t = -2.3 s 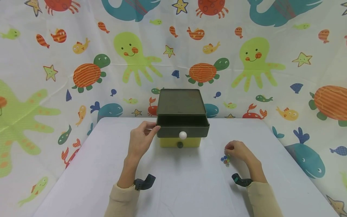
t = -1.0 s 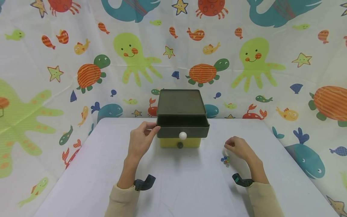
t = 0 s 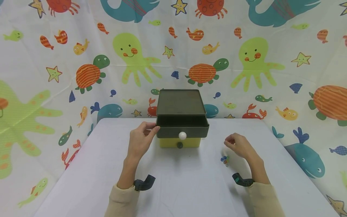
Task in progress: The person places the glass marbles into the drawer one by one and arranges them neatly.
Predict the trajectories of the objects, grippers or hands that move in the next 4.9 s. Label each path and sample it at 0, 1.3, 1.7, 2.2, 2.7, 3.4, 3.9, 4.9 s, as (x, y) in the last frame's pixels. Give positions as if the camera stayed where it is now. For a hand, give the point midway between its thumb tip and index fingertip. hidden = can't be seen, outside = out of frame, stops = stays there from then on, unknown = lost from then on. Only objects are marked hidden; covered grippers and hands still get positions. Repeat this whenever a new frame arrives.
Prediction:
white glass marble: (224, 143) (224, 138) (224, 137) (224, 135) (223, 133) (222, 131) (222, 130) (216, 129)
right hand: (223, 143) (223, 139) (222, 138) (222, 136) (221, 135) (221, 132) (219, 131) (213, 131)

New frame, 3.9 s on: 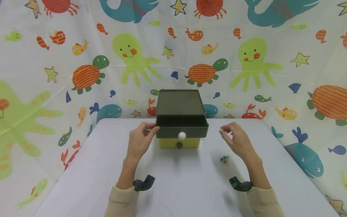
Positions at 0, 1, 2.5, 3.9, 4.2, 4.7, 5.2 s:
right hand: (219, 131) (212, 131) (201, 125) (203, 126) (205, 128) (208, 130) (211, 131)

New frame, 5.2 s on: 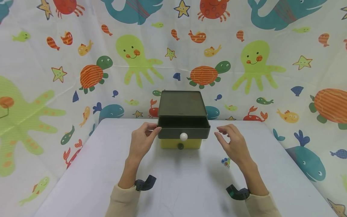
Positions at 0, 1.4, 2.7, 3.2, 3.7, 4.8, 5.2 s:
right hand: (214, 133) (219, 137) (223, 145) (224, 149) (225, 153) (225, 158) (226, 158)

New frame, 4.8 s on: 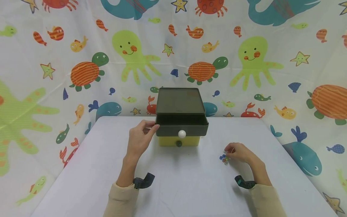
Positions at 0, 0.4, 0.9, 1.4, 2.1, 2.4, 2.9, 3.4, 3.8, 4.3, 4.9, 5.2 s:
green glass marble: (227, 156) (227, 156) (227, 155) (227, 154) (227, 152) (227, 151) (226, 150) (226, 149) (225, 148) (225, 147) stops
right hand: (223, 155) (224, 155) (224, 155) (224, 155) (224, 153) (224, 152) (223, 150) (223, 149) (223, 149) stops

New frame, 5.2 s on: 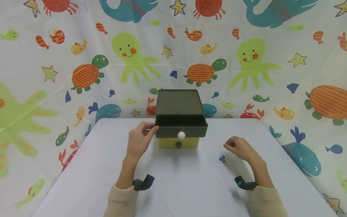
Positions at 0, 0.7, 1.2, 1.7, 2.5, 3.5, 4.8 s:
green glass marble: (224, 146) (223, 144) (223, 143) (222, 142) (222, 140) (221, 137) (220, 133)
right hand: (222, 147) (222, 145) (221, 144) (221, 144) (221, 143) (219, 139) (218, 136)

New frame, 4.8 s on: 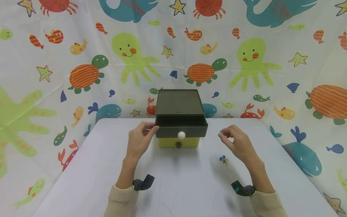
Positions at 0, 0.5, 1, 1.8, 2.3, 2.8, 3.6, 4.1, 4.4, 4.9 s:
green glass marble: (221, 133) (219, 133) (217, 133) (207, 128) (200, 123) (198, 123) hidden hidden hidden hidden
right hand: (218, 136) (217, 136) (214, 136) (205, 131) (198, 125) (195, 125) (197, 128) (197, 129) (198, 131) (201, 132)

